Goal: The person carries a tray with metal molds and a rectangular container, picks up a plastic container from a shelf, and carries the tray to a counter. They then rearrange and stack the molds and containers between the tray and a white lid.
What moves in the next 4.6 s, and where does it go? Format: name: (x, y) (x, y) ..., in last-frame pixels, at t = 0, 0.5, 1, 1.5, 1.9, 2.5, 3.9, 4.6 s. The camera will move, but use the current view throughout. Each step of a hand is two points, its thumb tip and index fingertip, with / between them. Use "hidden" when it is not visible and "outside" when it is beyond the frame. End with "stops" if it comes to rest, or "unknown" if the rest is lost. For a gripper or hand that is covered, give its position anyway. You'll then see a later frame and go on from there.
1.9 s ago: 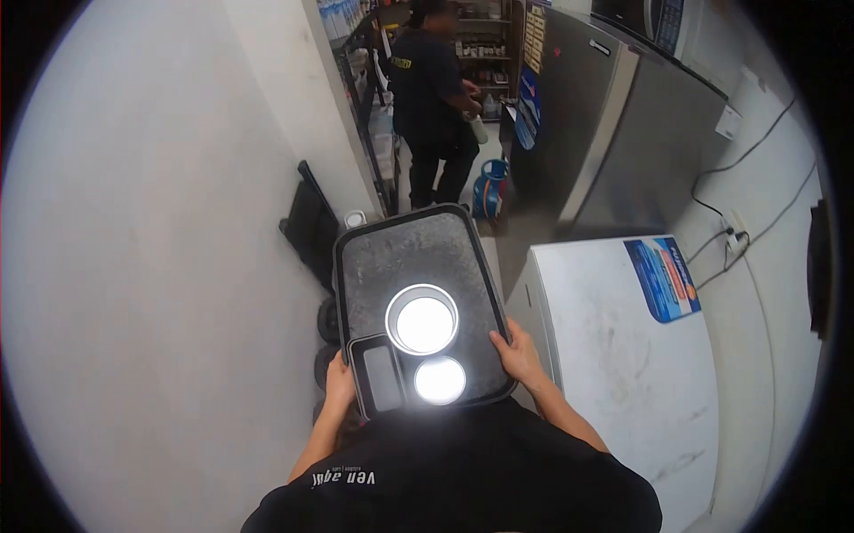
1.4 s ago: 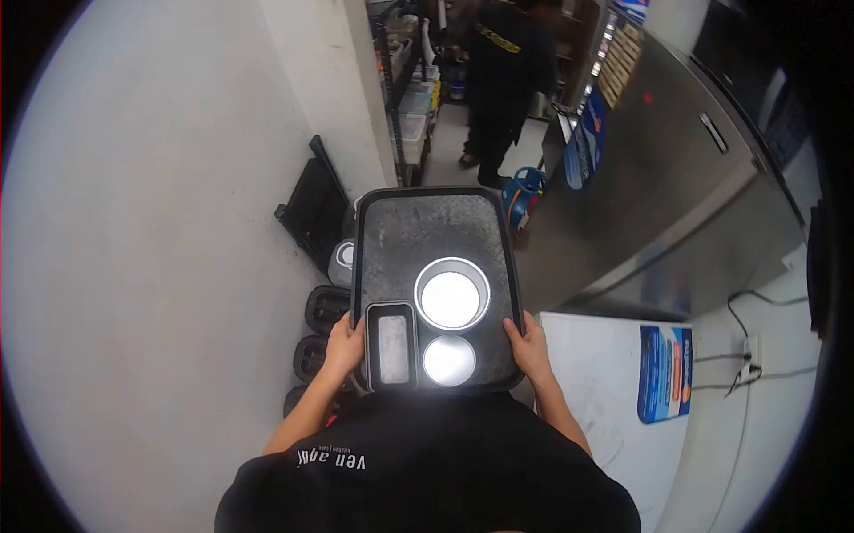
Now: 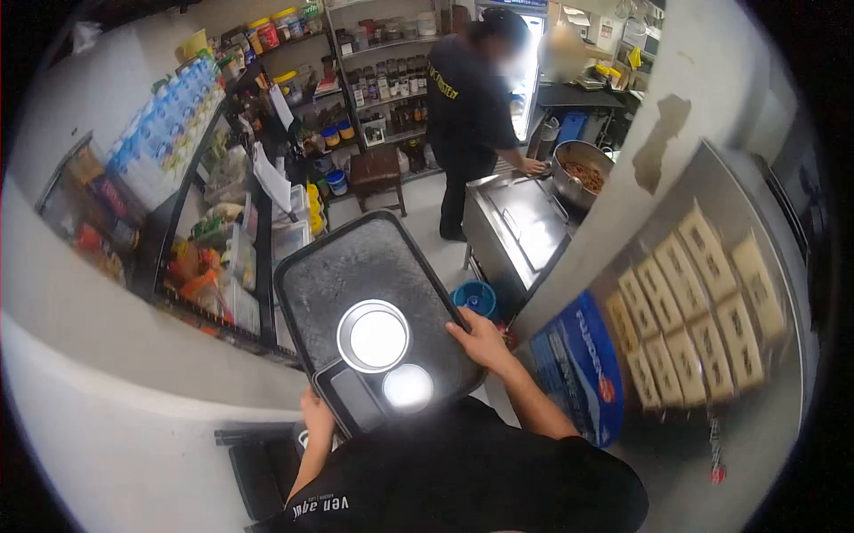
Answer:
black serving tray: (376, 320) (403, 254) (406, 226) (336, 213) (349, 201) (406, 174) (467, 101) (526, 94)
stack of round metal molds: (374, 337) (404, 264) (418, 239) (323, 206) (344, 193) (400, 172) (467, 99) (528, 93)
flat round metal disc: (407, 388) (429, 314) (418, 288) (334, 250) (349, 236) (399, 205) (455, 110) (513, 100)
dark rectangular loaf pan: (351, 400) (385, 325) (373, 282) (294, 252) (313, 237) (368, 201) (443, 104) (505, 95)
round metal mold: (372, 336) (403, 262) (418, 237) (321, 200) (343, 189) (401, 170) (468, 98) (529, 92)
left hand: (328, 384)/(328, 376) (358, 314)/(353, 312) (345, 263)/(347, 264) (280, 245)/(283, 243) (299, 230)/(301, 227) (360, 194)/(360, 195) (441, 98)/(443, 100) (505, 88)/(503, 93)
right hand: (452, 321)/(455, 308) (467, 249)/(469, 241) (468, 243)/(466, 245) (374, 203)/(385, 208) (395, 203)/(399, 206) (438, 182)/(446, 185) (477, 111)/(479, 115) (530, 104)/(530, 107)

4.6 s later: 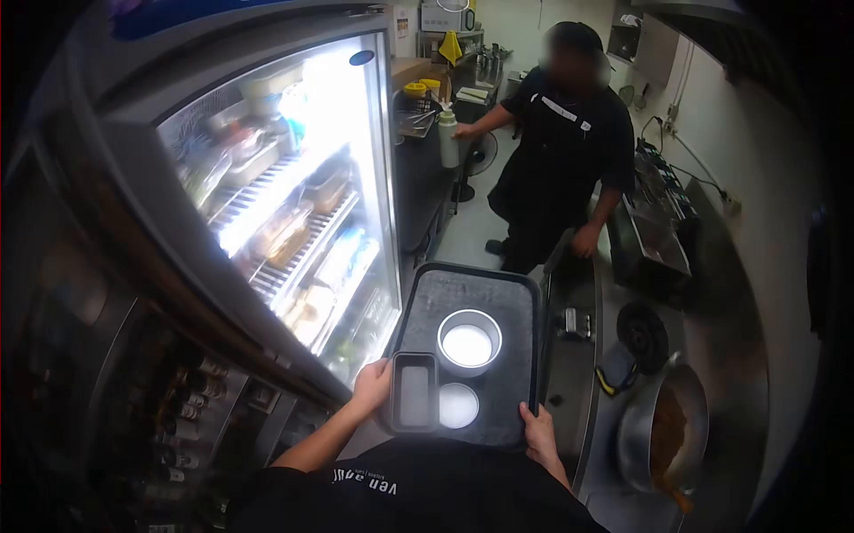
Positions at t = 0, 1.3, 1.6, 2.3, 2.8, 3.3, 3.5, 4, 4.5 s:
black serving tray: (467, 352) (467, 142) (471, 126) (477, 93) (479, 86) (477, 87) (489, 87) (501, 82) (497, 80)
stack of round metal molds: (468, 341) (470, 132) (473, 116) (478, 84) (480, 79) (472, 88) (485, 87) (500, 81) (492, 78)
flat round metal disc: (456, 405) (469, 154) (473, 134) (477, 98) (479, 90) (485, 96) (496, 93) (504, 88) (498, 84)
dark rectangular loaf pan: (415, 393) (446, 144) (453, 124) (461, 89) (465, 83) (472, 97) (484, 93) (494, 85) (489, 82)
round metal mold: (470, 337) (470, 125) (473, 109) (479, 80) (479, 75) (473, 86) (485, 84) (499, 79) (491, 75)
left hand: (391, 357)/(391, 367) (430, 184)/(430, 187) (427, 173)/(427, 176) (436, 138)/(435, 140) (440, 108)/(442, 112) (462, 91)/(461, 95) (473, 89)/(472, 94) (483, 86)/(483, 91) (479, 86)/(480, 88)
right hand: (523, 399)/(518, 398) (507, 161)/(506, 166) (506, 140)/(504, 145) (504, 106)/(502, 110) (502, 95)/(505, 102) (499, 92)/(497, 97) (510, 92)/(509, 97) (520, 89)/(519, 92) (514, 82)/(513, 86)

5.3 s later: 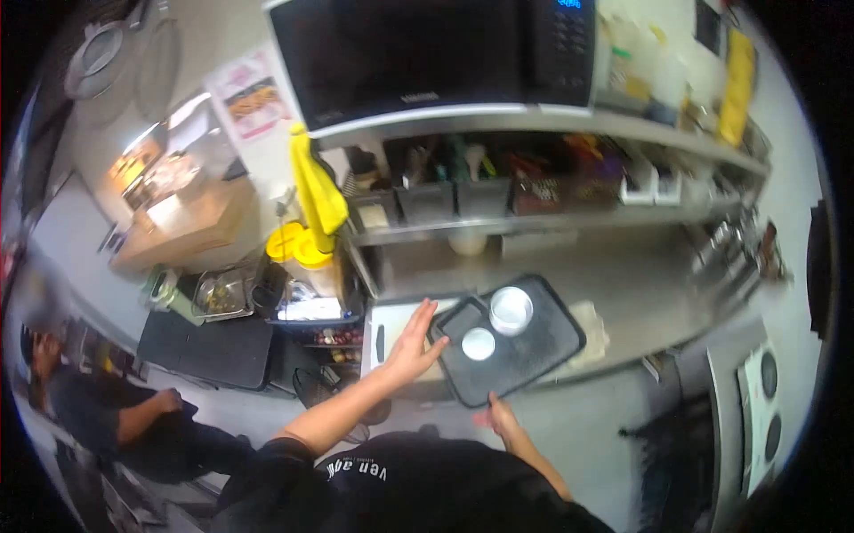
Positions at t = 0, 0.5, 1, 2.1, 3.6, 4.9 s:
white plastic tray: hidden outside outside outside (554, 322) (624, 330)
stack of dark loaf pans: hidden hidden hidden hidden (585, 276) (636, 299)
stack of round metal molds: hidden outside outside outside (546, 306) (626, 327)
round metal mold: hidden hidden outside hidden (551, 295) (631, 319)
left hand: (442, 335)/(432, 298) outside outside outside (508, 336)/(510, 316) (483, 326)/(482, 311)
right hand: (494, 388)/(487, 399) (521, 383)/(516, 390) (536, 404)/(533, 408) (519, 271)/(513, 266) (616, 304)/(616, 282) (672, 306)/(669, 303)

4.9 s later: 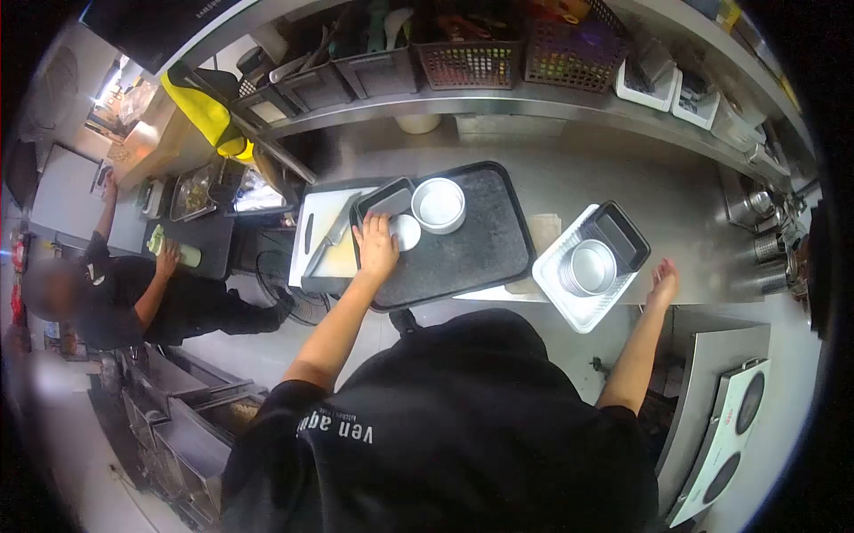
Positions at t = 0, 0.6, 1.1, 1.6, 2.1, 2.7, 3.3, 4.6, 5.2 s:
dark rectangular loaf pan: (384, 204) (364, 173) (580, 245) (622, 234) stops
round metal mold: (438, 203) (438, 203) (438, 203) (438, 203) (438, 203) (438, 203) (438, 203) (433, 173) (425, 187)
left hand: (392, 230)/(391, 212) (357, 200)/(355, 195) (531, 273)/(547, 254) (500, 295)/(501, 271) (468, 305)/(469, 291) (502, 290)/(504, 279) (565, 261)/(565, 258) (415, 175)/(415, 169) (400, 185)/(393, 177)
right hand: (669, 261)/(668, 255) (633, 256)/(624, 247) (615, 236)/(615, 225) (656, 238)/(662, 234) (599, 269)/(601, 272) (611, 269)/(618, 267) (606, 279)/(616, 275) (606, 275)/(611, 276) (608, 272)/(615, 269)

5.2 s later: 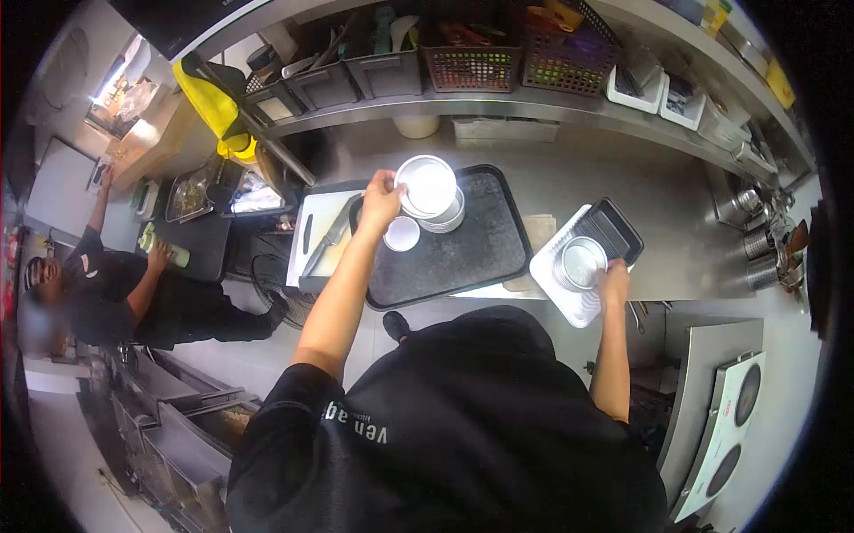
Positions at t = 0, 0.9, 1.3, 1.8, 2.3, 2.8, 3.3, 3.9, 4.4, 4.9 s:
round metal mold: (426, 187) (428, 189) (439, 192) (420, 400) (390, 282) (502, 269) (531, 284) (558, 284) (556, 328) (453, 456)
round metal mold: (583, 261) (581, 268) (585, 262) (585, 255) (584, 262) (582, 257) (578, 265) (582, 267) (618, 205) (512, 365)
left hand: (404, 182)/(397, 174) (415, 178)/(411, 176) (428, 181)/(434, 179) (374, 352)/(460, 394) (397, 261)/(414, 276) (513, 256)/(525, 258) (537, 277)/(544, 264) (550, 268)/(560, 265) (532, 284)/(547, 273) (444, 419)/(462, 409)
right hand: (603, 267)/(609, 264) (603, 265)/(608, 260) (603, 265)/(611, 258) (600, 262)/(607, 256) (605, 270)/(615, 263) (598, 265)/(610, 260) (597, 267)/(600, 262) (605, 254)/(607, 251) (644, 202)/(635, 195) (527, 349)/(513, 328)

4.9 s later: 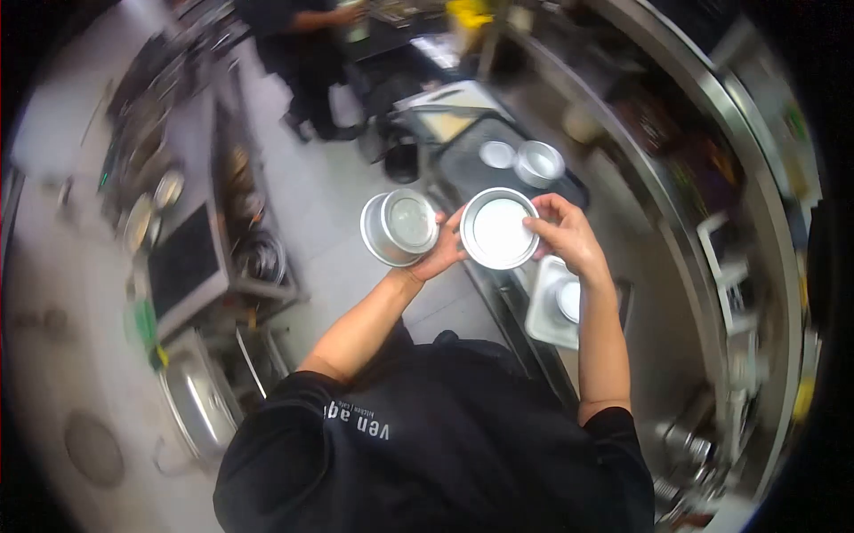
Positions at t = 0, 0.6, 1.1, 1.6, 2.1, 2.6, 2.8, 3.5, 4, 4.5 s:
round metal mold: (399, 227) (215, 401) (217, 439) (227, 424) (217, 427) (199, 434) (186, 438) hidden hidden hidden
round metal mold: (500, 228) (222, 374) (215, 397) (211, 410) (207, 407) (201, 403) (201, 403) hidden hidden hidden
round metal mold: (574, 300) (574, 300) (574, 300) (578, 298) (596, 269) (322, 311) (279, 324) (199, 398) hidden hidden
left hand: (419, 210)/(438, 217) (200, 392)/(203, 382) (229, 429)/(228, 431) (226, 418)/(221, 422) (184, 344)/(170, 357) (292, 293)/(311, 289) (248, 311)/(265, 304) (207, 391)/(202, 394) (201, 388)/(203, 398) (229, 307)/(217, 305)
right hand: (525, 217)/(528, 206) (206, 368)/(209, 348) (299, 330)/(309, 325) (570, 306)/(563, 315) (606, 290)/(607, 294) (346, 301)/(357, 307) (287, 314)/(304, 317) (308, 332)/(320, 327) (566, 310)/(567, 309) (562, 317)/(561, 310)

